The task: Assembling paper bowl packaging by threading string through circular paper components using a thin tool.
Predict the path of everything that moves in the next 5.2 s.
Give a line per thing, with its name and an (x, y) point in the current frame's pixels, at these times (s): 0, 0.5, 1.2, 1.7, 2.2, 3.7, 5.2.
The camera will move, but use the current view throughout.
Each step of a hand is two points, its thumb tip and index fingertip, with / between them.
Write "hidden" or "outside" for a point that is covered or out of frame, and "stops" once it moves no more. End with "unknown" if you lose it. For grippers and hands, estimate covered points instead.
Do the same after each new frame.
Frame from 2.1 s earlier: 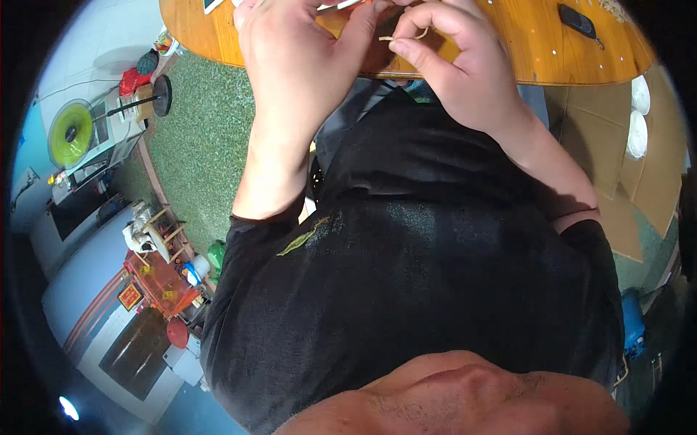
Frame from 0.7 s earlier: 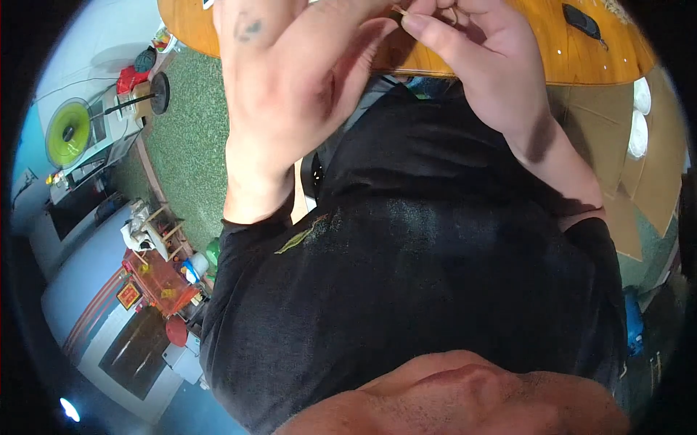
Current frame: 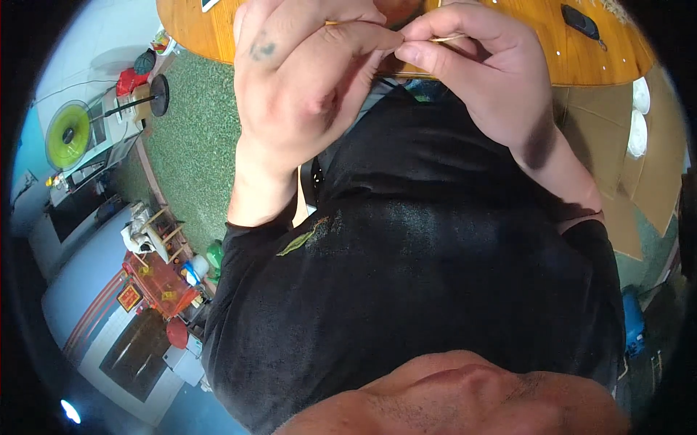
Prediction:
orange and white paper bowl: (394, 9) (394, 9) (386, 15) (382, 16) (380, 13) outside outside
piece of beige string: (433, 40) (458, 10) (460, 13) (462, 15) hidden outside outside
right hand: (408, 53)/(416, 50) (445, 14)/(451, 17) (443, 6)/(452, 13) (422, 5)/(428, 10) (420, 5)/(425, 10) (494, 4)/(546, 4) outside

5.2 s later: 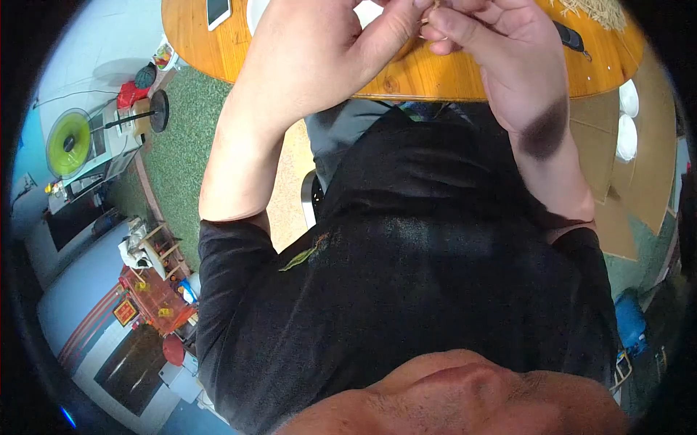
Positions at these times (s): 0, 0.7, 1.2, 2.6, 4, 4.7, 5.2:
orange and white paper bowl: (354, 13) (337, 11) (353, 16) (355, 19) (362, 21) (379, 28) (378, 28)
piece of beige string: (430, 15) (435, 31) (438, 19) (433, 27) (427, 23) (425, 27) (415, 36)
left hand: (417, 12)/outside (443, 36)/(436, 17) (407, 23)/(398, 20) (410, 28)/(405, 34) (415, 18)/(424, 35) outside outside
right hand: (439, 15)/(454, 6) (456, 11)/(462, 5) (446, 44)/(478, 22) (478, 24)/(513, 53) (431, 40)/(456, 28) (447, 44)/(470, 42) (442, 66)/(452, 64)

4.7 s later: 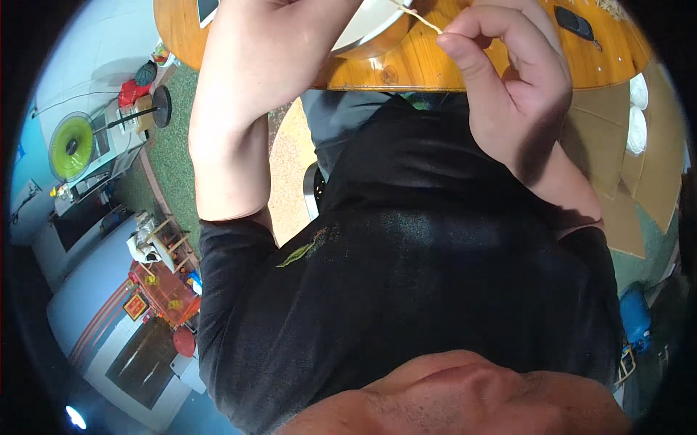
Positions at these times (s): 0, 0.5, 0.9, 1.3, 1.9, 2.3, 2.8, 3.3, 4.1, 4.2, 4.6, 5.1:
orange and white paper bowl: (365, 20) (369, 18) (371, 10) (367, 4) (368, 7) (378, 4) (359, 27) (358, 59) (383, 58) (386, 59) (380, 62) (371, 40)
piece of beige string: (417, 15) (407, 26) (392, 20) (396, 16) (390, 14) (420, 12) (393, 14) (414, 30) (468, 14) (476, 17) (463, 22) (473, 7)
left hand: outside outside outside outside outside outside (341, 6)/outside outside (436, 18)/outside (444, 22)/outside (449, 21)/outside (453, 16)/outside
right hand: (443, 33)/(469, 30) (436, 58)/(448, 55) (439, 62)/(432, 59) (442, 46)/(438, 38) (417, 47)/(397, 36) (441, 24)/(424, 6) outside (487, 55)/(485, 48) (500, 7)/outside (501, 11)/(485, 4) (533, 54)/(539, 40) (483, 10)/outside

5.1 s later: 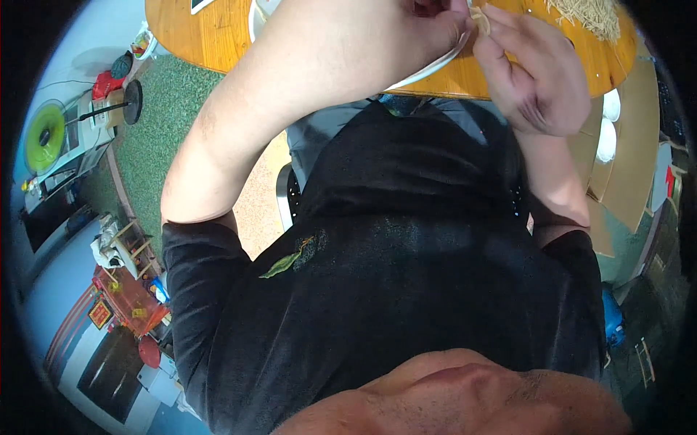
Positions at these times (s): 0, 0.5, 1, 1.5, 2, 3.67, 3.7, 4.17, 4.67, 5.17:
orange and white paper bowl: (381, 38) (374, 47) (377, 37) (384, 26) (406, 31) hidden hidden hidden hidden hidden
piece of beige string: (479, 20) (475, 17) (477, 19) (455, 30) (321, 30) hidden hidden hidden hidden hidden
left hand: (462, 25)/outside (467, 17)/outside (438, 14)/outside (427, 41)/(420, 35) (175, 70)/(289, 76) (355, 11)/(334, 9) (356, 11)/(334, 9) (358, 7)/(335, 7) (354, 9)/(336, 12) (352, 7)/(335, 8)
right hand: (483, 24)/(496, 14) (471, 24)/(487, 24) (501, 37)/(523, 33) (485, 47)/(498, 23) (497, 77)/(479, 2) unknown

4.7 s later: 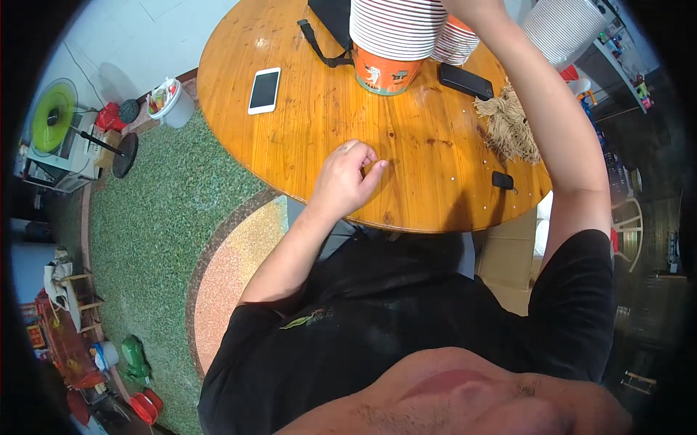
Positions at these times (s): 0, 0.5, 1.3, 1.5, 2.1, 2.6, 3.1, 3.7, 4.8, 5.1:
orange and white paper bowl: hidden hidden (420, 144) (394, 131) (393, 130) (391, 135) (400, 155) stops
piece of beige string: hidden hidden hidden hidden hidden (528, 155) (454, 179) (446, 195) (408, 207) (403, 218)
left hand: (383, 164)/(370, 164) (382, 163)/(370, 161) (406, 198)/(418, 183) (383, 186)/(399, 172) (378, 178)/(386, 162) (376, 180)/(386, 165) (430, 232)/(424, 201) (407, 219)/(425, 215) (396, 218)/(399, 224) (397, 220)/(402, 228)

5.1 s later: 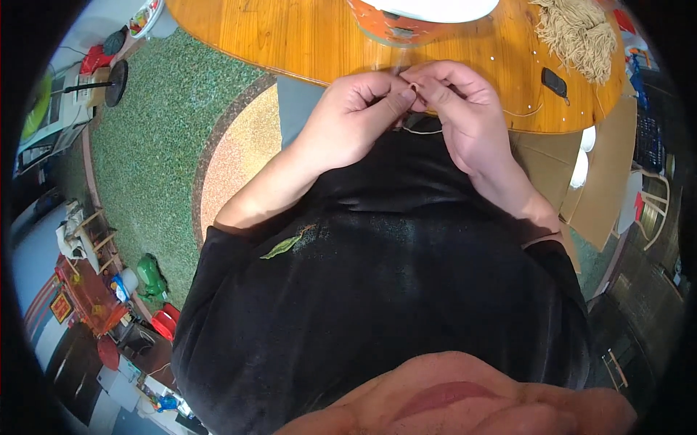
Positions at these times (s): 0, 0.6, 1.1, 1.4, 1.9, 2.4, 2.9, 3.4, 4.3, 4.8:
orange and white paper bowl: (417, 13) (417, 13) (417, 13) (410, 37) (375, 24) (375, 24) (375, 24) (423, 65) (413, 68) (416, 73)
piece of beige string: (419, 92) (429, 61) (457, 85) (453, 122) (454, 93) (474, 162) (480, 122) (535, 158) (531, 169) (523, 163)
left hand: (411, 95)/(418, 107) (402, 73)/(421, 96) (371, 21)/outside (396, 28)/(415, 5) (505, 98)/(535, 56) (423, 143)/(448, 132) (447, 91)/(467, 92) (470, 53)/(470, 49) (466, 47)/(462, 47) (480, 55)/(476, 55)
right hand: (425, 82)/(411, 75) (444, 69)/(424, 58) (460, 80)/(448, 79) (452, 77)/(436, 68) (456, 96)/(448, 85) (449, 145)/(439, 145) (468, 114)/(470, 108) (479, 78)/(488, 76) (494, 85)/(507, 87) (470, 72)/(483, 75)

